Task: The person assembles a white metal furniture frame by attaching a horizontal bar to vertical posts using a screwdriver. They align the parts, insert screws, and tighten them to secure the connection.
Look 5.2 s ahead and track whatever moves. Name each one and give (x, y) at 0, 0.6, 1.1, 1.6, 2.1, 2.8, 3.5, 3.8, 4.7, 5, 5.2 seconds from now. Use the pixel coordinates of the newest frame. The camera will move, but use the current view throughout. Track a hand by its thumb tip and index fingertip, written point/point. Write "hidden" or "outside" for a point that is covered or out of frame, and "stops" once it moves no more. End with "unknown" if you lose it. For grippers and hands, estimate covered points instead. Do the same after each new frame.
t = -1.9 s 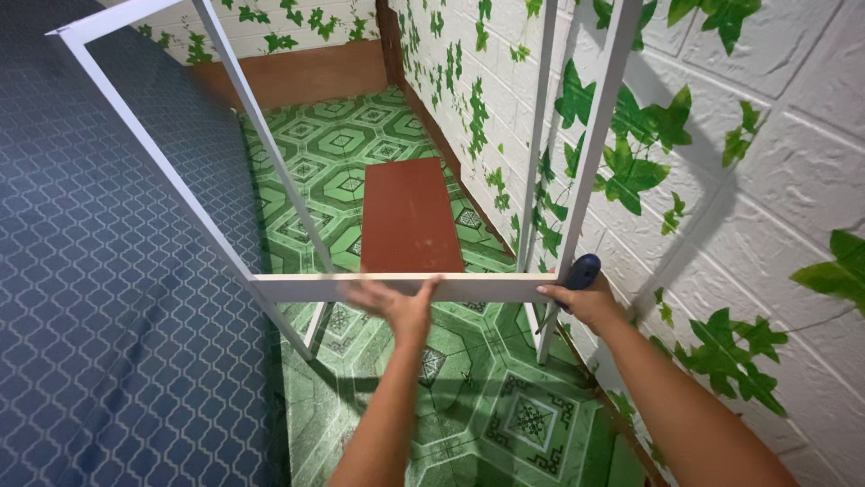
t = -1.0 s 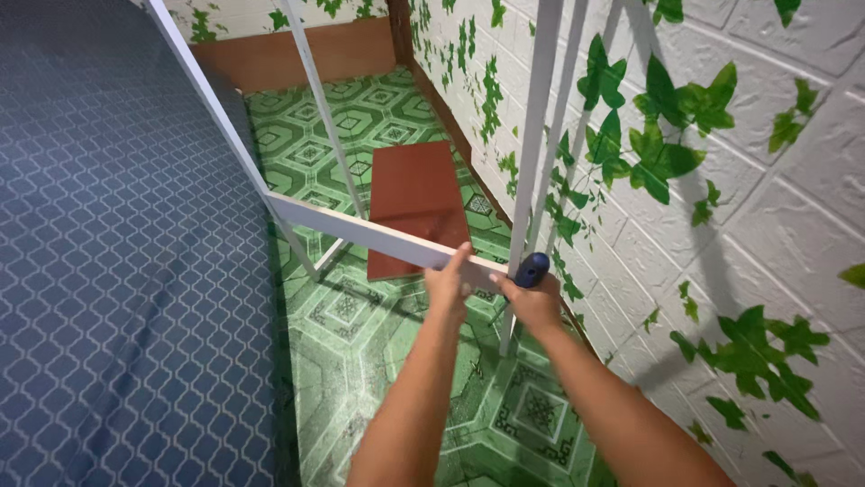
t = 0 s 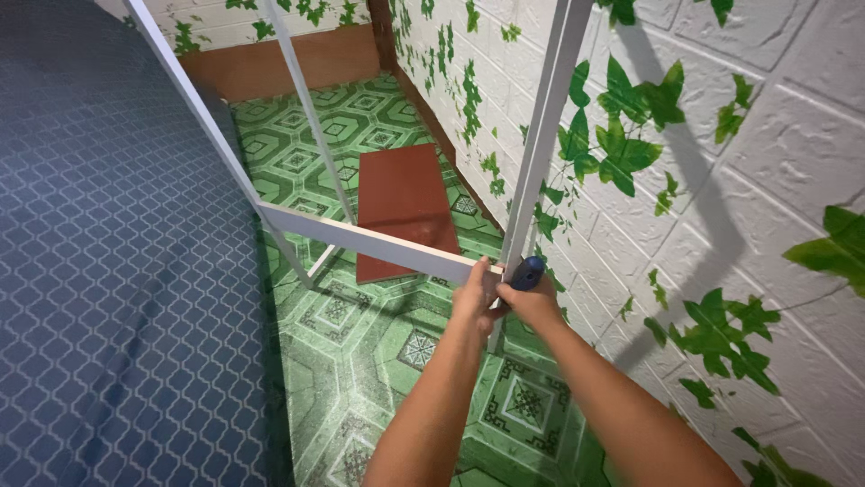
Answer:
blue-handled screwdriver: (526, 276) (508, 273) (493, 270) (492, 270) (490, 263) (529, 316) (522, 374) (533, 372) stops
white flat crossbar: (378, 245) (372, 239) (366, 236) (363, 238) (361, 237) (365, 237) (366, 238) (366, 240) (370, 246) stops
white metal side frame: (537, 149) (510, 145) (487, 143) (484, 139) (480, 134) (480, 143) (479, 144) (477, 144) (483, 150) (505, 152) (511, 153)
left hand: (483, 259)/(495, 267) (468, 249)/(478, 262) (461, 247)/(466, 258) (458, 249)/(467, 259) (458, 247)/(473, 263) (459, 248)/(468, 261) (459, 252)/(465, 264) (459, 254)/(469, 269) (462, 260)/(471, 270) (471, 261)/(478, 272) (473, 262)/(480, 271)
right hand: (502, 287)/(505, 276) (485, 280)/(491, 286) (475, 278)/(482, 284) (474, 281)/(483, 283) (476, 280)/(486, 278) (534, 312)/(533, 310) (539, 367)/(532, 356) (511, 309)/(509, 272) (479, 239)/(491, 243) (491, 243)/(502, 248) (495, 243)/(506, 248)

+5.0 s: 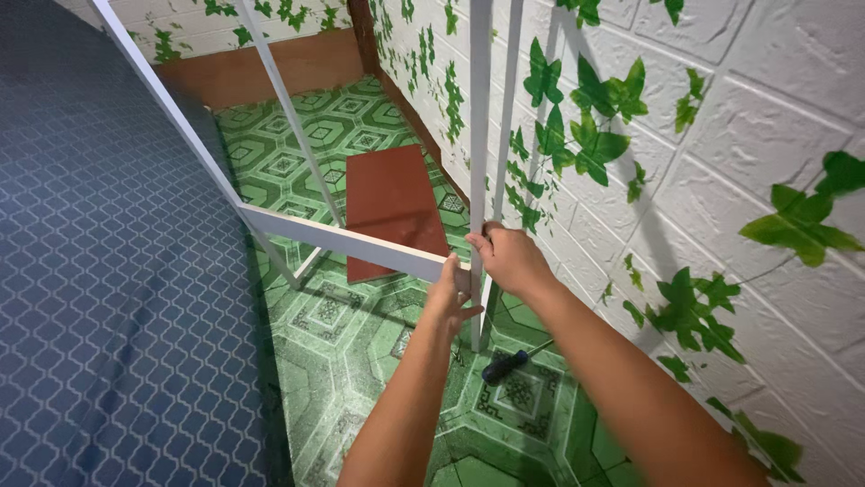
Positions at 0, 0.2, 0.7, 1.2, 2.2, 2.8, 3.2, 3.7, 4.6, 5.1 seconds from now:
left hand: (454, 256)/(461, 267) (455, 256)/(463, 266) (453, 254)/(484, 263) (452, 254)/(473, 260) (449, 255)/(462, 260) (448, 257)/(465, 269) (448, 256)/(465, 266) (451, 256)/(466, 256) (458, 258)/(468, 260) (459, 258)/(472, 263)
right hand: (470, 235)/(481, 241) (474, 235)/(485, 240) (474, 236)/(485, 242) (472, 235)/(482, 240) (472, 237)/(479, 239) (469, 237)/(479, 240) (472, 236)/(478, 239) (472, 238)/(479, 243) (473, 237)/(482, 244) (517, 236)/(503, 240)

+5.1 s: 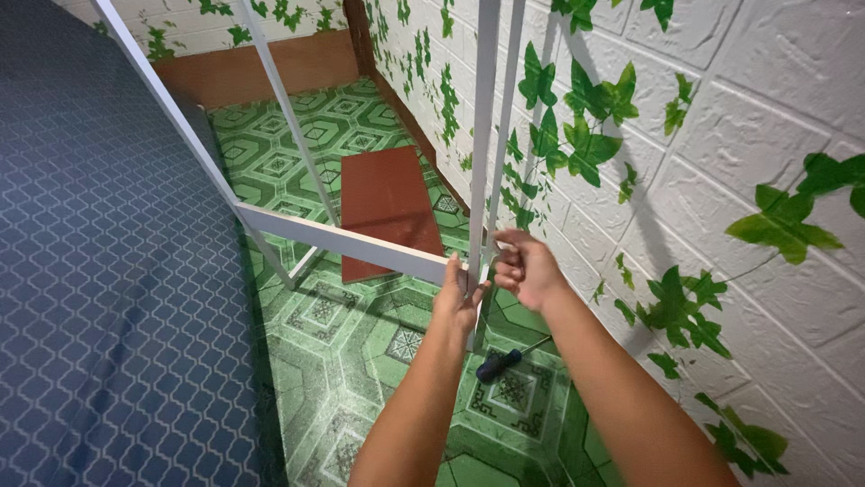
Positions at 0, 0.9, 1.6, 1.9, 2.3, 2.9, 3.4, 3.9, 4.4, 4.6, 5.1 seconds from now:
small dark screw: (501, 248) (497, 282) (498, 280) (496, 283) (490, 277) stops
right hand: (510, 234)/(496, 238) (508, 279)/(499, 275) (496, 280)/(489, 276) (490, 283)/(489, 278) (486, 280)/(483, 272) stops

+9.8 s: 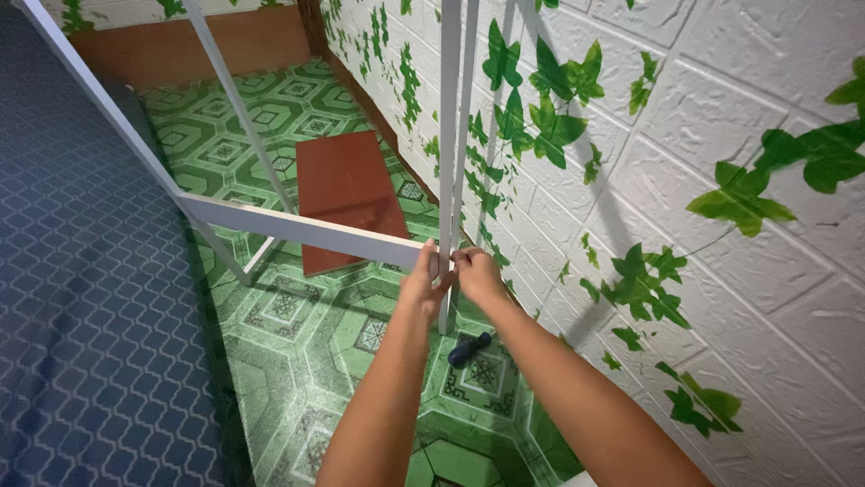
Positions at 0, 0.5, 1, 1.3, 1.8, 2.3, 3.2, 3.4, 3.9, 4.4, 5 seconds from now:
blue-handled screwdriver: (477, 344) (477, 344) (477, 344) (477, 344) (470, 339) (470, 341) (515, 286) (527, 300) (548, 315) (574, 327) (532, 302)
white metal side frame: (450, 135) (451, 135) (448, 139) (449, 137) (450, 137) (445, 138) (448, 143) (447, 146) (445, 146) (443, 151) (450, 151)
right hand: (457, 254)/(456, 259) (459, 250)/(458, 259) (488, 289)/(484, 277) (473, 312)/(470, 307) (446, 335)/(454, 331) (461, 338)/(475, 332) (507, 302)/(517, 275) (517, 316)/(519, 280) (530, 326)/(530, 292) (544, 338)/(546, 304) (536, 323)/(539, 293)

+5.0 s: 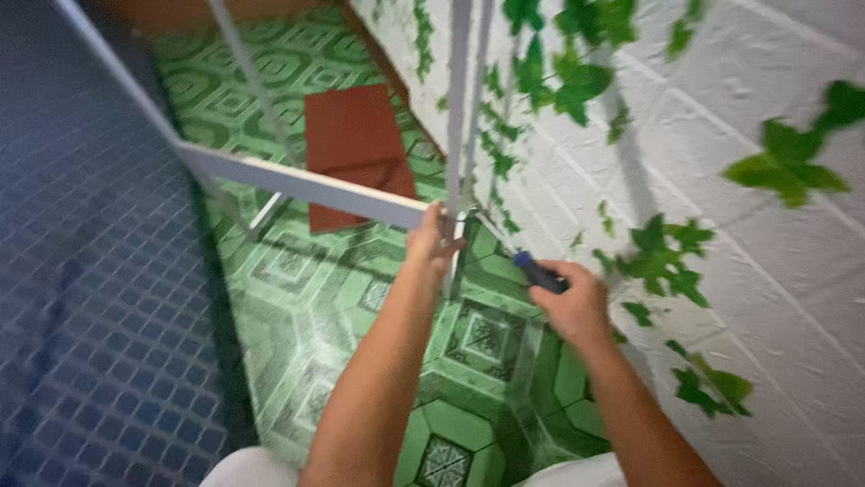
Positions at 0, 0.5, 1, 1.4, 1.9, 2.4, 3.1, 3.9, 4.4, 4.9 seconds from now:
blue-handled screwdriver: (527, 264) (531, 259) (539, 256) (538, 256) (540, 249) stops
white metal side frame: (459, 106) (466, 103) (461, 104) (463, 103) (461, 105) (455, 105) (450, 102) (451, 103) (453, 101) (455, 80)
right hand: (536, 289)/(542, 259) (546, 284)/(545, 250) (559, 281)/(552, 250) (561, 277)/(552, 246) (562, 267)/(549, 242) (551, 258)/(558, 231) (546, 262)/(557, 242) (546, 264)/(561, 244) (550, 247)/(552, 242) (548, 265)/(556, 244)

